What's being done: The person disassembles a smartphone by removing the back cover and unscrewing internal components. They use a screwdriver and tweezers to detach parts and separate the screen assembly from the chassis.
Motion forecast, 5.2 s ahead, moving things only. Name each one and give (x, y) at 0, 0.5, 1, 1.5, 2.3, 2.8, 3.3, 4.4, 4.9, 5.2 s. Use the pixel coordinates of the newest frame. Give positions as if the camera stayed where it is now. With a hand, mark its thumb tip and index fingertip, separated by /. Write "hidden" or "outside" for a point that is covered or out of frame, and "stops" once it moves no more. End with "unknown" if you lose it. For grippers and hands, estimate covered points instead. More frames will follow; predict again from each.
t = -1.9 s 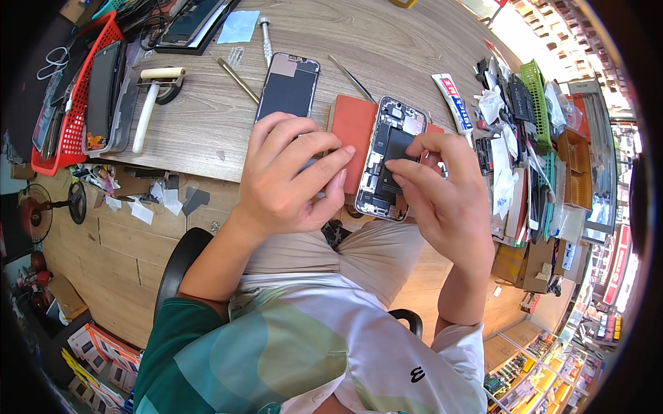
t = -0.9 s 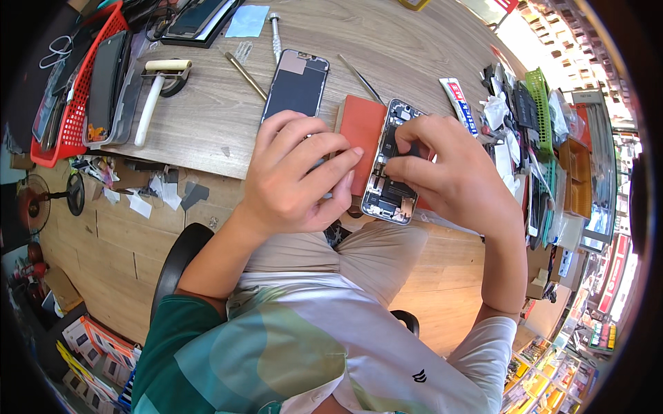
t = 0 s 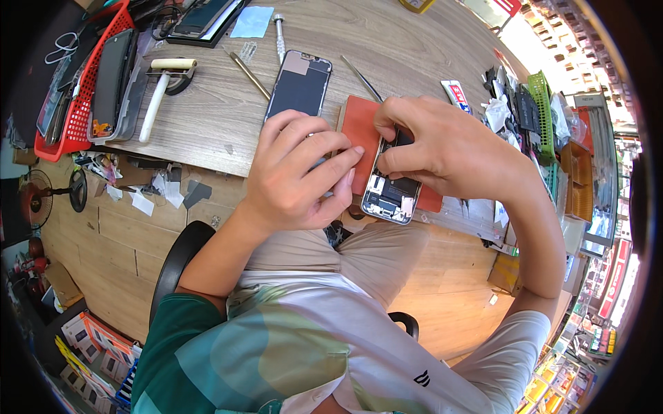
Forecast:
left hand: (340, 170)/(358, 151) (337, 168)/(356, 151) (342, 169)/(359, 151) (353, 171)/(361, 153) (338, 169)/(356, 152) stops
right hand: (403, 177)/(396, 167) (401, 223)/(392, 160) (366, 257)/(381, 173) (407, 234)/(393, 176) (358, 256)/(380, 173) (347, 252)/(377, 166) (396, 242)/(381, 162) (393, 243)/(374, 171) (405, 230)/(379, 164) (419, 223)/(382, 165)

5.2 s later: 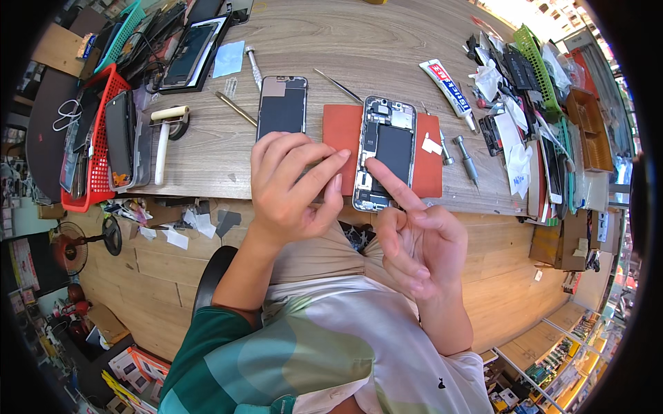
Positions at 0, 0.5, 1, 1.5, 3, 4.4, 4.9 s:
left hand: (330, 178)/(345, 154) (344, 176)/(367, 155) (349, 166)/(358, 158) (339, 152)/(354, 149) (315, 313)/(327, 298) (307, 274)/(311, 265) (316, 243)/(331, 232)
right hand: (418, 211)/(372, 162) (410, 207)/(366, 164) (458, 245)/(429, 190) (456, 253)/(431, 204) (497, 215)/(479, 182) (443, 223)/(437, 218) (481, 190)/(486, 179)

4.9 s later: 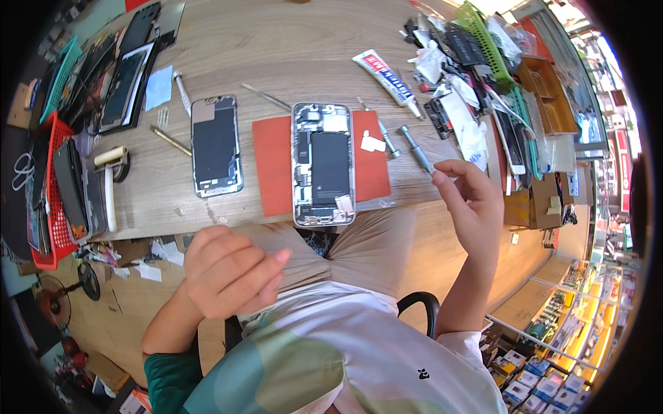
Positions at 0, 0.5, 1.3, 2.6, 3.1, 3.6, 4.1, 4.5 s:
gray precision screwdriver: (418, 152) (388, 136) stops
black precision screwdriver: hidden hidden hidden (394, 145) (356, 166) (336, 173) stops
left hand: (271, 264)/(281, 253) (277, 226)/(273, 198) (278, 222)/(282, 194) (289, 218)/(306, 192) (290, 220)/(308, 196) (290, 219)/(305, 198) (297, 219)/(308, 197) (298, 218)/(306, 196)
right hand: (436, 178)/(440, 165) (392, 160)/(399, 151) (413, 139)/(414, 138) (389, 122)/(400, 100) (343, 166)/(354, 142) (316, 172)/(319, 156) (328, 188)/(315, 145) (331, 189)/(326, 146)

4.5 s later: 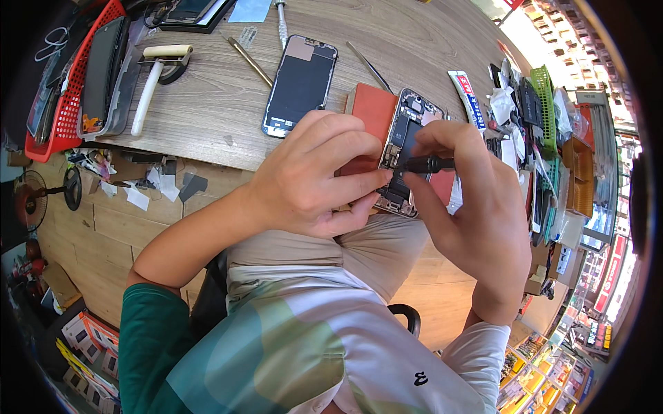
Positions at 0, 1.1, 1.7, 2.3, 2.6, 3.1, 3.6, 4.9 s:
black precision screwdriver: (425, 165) (436, 165) (463, 193) (487, 177) (486, 176) (483, 176) (489, 177) (473, 156)
left hand: (358, 195)/(382, 177) (354, 188)/(385, 165) (378, 174)/(388, 159) (382, 175)/(384, 166) (387, 208)/(395, 203) (366, 165)/(377, 153) (364, 177)/(388, 148) (362, 186)/(388, 152)
right hand: (410, 180)/(431, 139) (420, 180)/(442, 142) (445, 199)/(476, 173) (479, 176)/(493, 165) (483, 175)/(492, 163) (483, 176)/(490, 169) (485, 177)/(495, 171) (469, 171)/(472, 161)

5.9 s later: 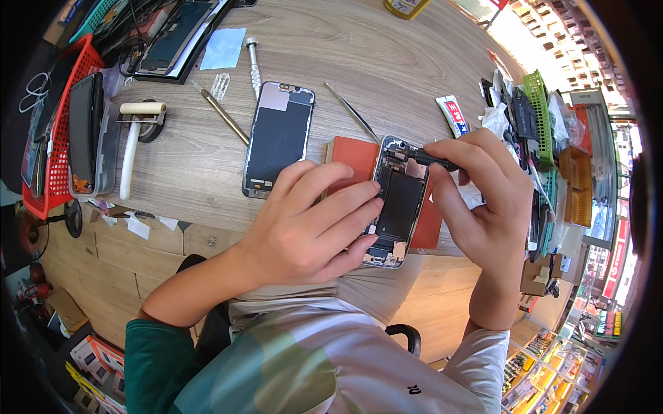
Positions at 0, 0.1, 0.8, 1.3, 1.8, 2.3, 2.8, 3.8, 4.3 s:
black precision screwdriver: (430, 158) (429, 157) (412, 136) (407, 138) (419, 140) (419, 144) (423, 149) (417, 139) (425, 144)
right hand: (438, 172)/(438, 153) (437, 169)/(437, 152) (422, 139)/(420, 128) (407, 145)/(405, 124) (418, 148)/(416, 125) (422, 152)/(417, 135) (428, 154)/(420, 138) (414, 146)/(415, 118) (430, 152)/(424, 130)

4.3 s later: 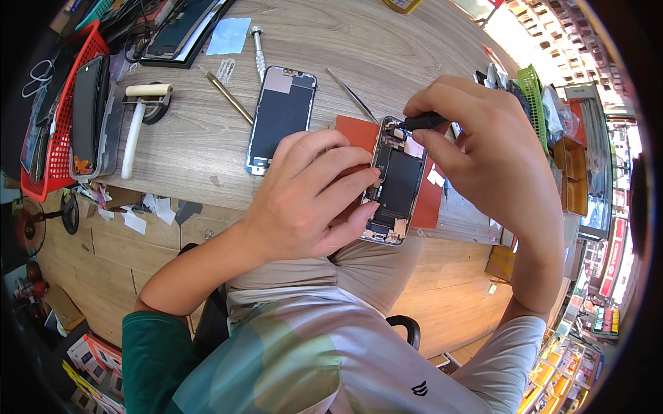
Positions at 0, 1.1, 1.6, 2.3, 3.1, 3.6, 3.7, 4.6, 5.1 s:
black precision screwdriver: (423, 122) (347, 135) (404, 218) (405, 217) (404, 215) (406, 208) (402, 196) (395, 191) (398, 205)
metal tweezers: (352, 95) (345, 92) (472, 126) (438, 156) (436, 156) (460, 172) (479, 205) (444, 258) (498, 227)
left hand: (358, 206)/(373, 174) (335, 167)/(332, 159) (364, 230)/(368, 198) (365, 230)/(368, 200) (365, 231)/(368, 199) (364, 223)/(367, 192) (362, 217)/(366, 184) (368, 210)/(363, 176) (362, 219)/(367, 187)
right hand: (428, 130)/(421, 108) (348, 93)/(365, 89) (452, 121)/(449, 100) (417, 155)/(420, 138) (414, 153)/(415, 138) (441, 173)/(445, 158) (444, 203)/(450, 187) (421, 261)/(427, 247) (477, 214)/(485, 202)

